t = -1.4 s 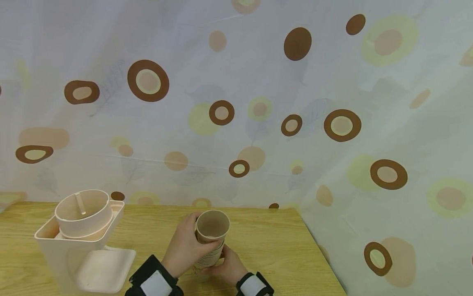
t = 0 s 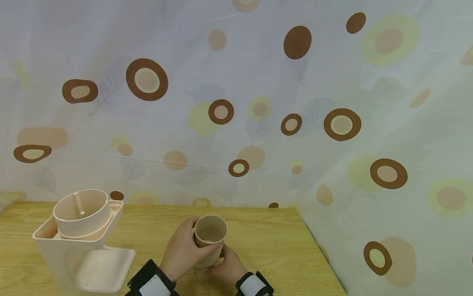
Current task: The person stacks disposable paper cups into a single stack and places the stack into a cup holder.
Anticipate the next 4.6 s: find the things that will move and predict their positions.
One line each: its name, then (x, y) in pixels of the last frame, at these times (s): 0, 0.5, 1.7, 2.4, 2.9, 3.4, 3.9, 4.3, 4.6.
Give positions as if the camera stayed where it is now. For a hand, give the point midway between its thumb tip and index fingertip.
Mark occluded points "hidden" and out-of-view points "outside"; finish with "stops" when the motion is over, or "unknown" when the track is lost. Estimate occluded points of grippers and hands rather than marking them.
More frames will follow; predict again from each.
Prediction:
brown paper cup: (210, 233) (209, 234) (209, 235) (209, 236) (208, 237) (208, 237) (208, 236) (205, 232) (199, 224)
stack of brown paper cups: (209, 255) (209, 255) (209, 254) (209, 253) (208, 252) (208, 253) (207, 252) (203, 249) (197, 241)
left hand: (218, 228) (218, 230) (215, 231) (215, 233) (212, 231) (212, 233) (214, 246) (210, 243) (206, 237)
right hand: (212, 253) (212, 252) (212, 252) (212, 252) (212, 252) (213, 251) (215, 253) (221, 252) (221, 256)

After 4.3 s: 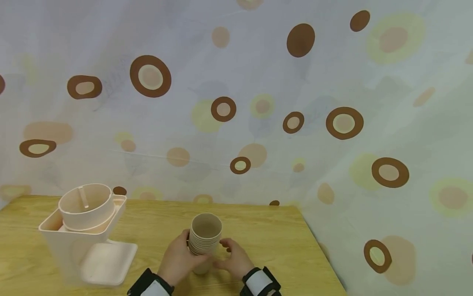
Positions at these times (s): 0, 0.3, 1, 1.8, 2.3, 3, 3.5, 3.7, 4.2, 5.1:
brown paper cup: (206, 228) (201, 220) (193, 208) (185, 198) (179, 189) (150, 171) (121, 161) (109, 156) (81, 146) (66, 157)
stack of brown paper cups: (204, 244) (199, 237) (192, 226) (186, 217) (180, 210) (152, 194) (125, 185) (115, 181) (91, 172) (74, 178)
left hand: (212, 239) (207, 233) (200, 223) (195, 215) (188, 208) (162, 194) (135, 185) (127, 181) (105, 172) (89, 179)

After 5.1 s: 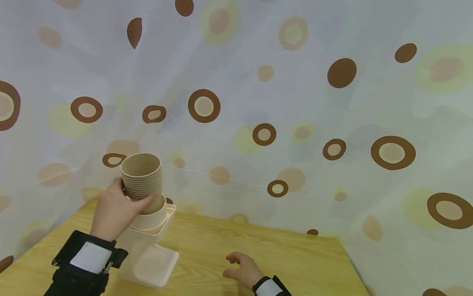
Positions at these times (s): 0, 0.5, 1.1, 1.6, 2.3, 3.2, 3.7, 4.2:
brown paper cup: (140, 167) (145, 176) (147, 181) (147, 181) (146, 182) (145, 183) stops
stack of brown paper cups: (143, 184) (146, 192) (148, 196) stops
left hand: (153, 186) (155, 193) (155, 199) (155, 201) (155, 202) (151, 191) stops

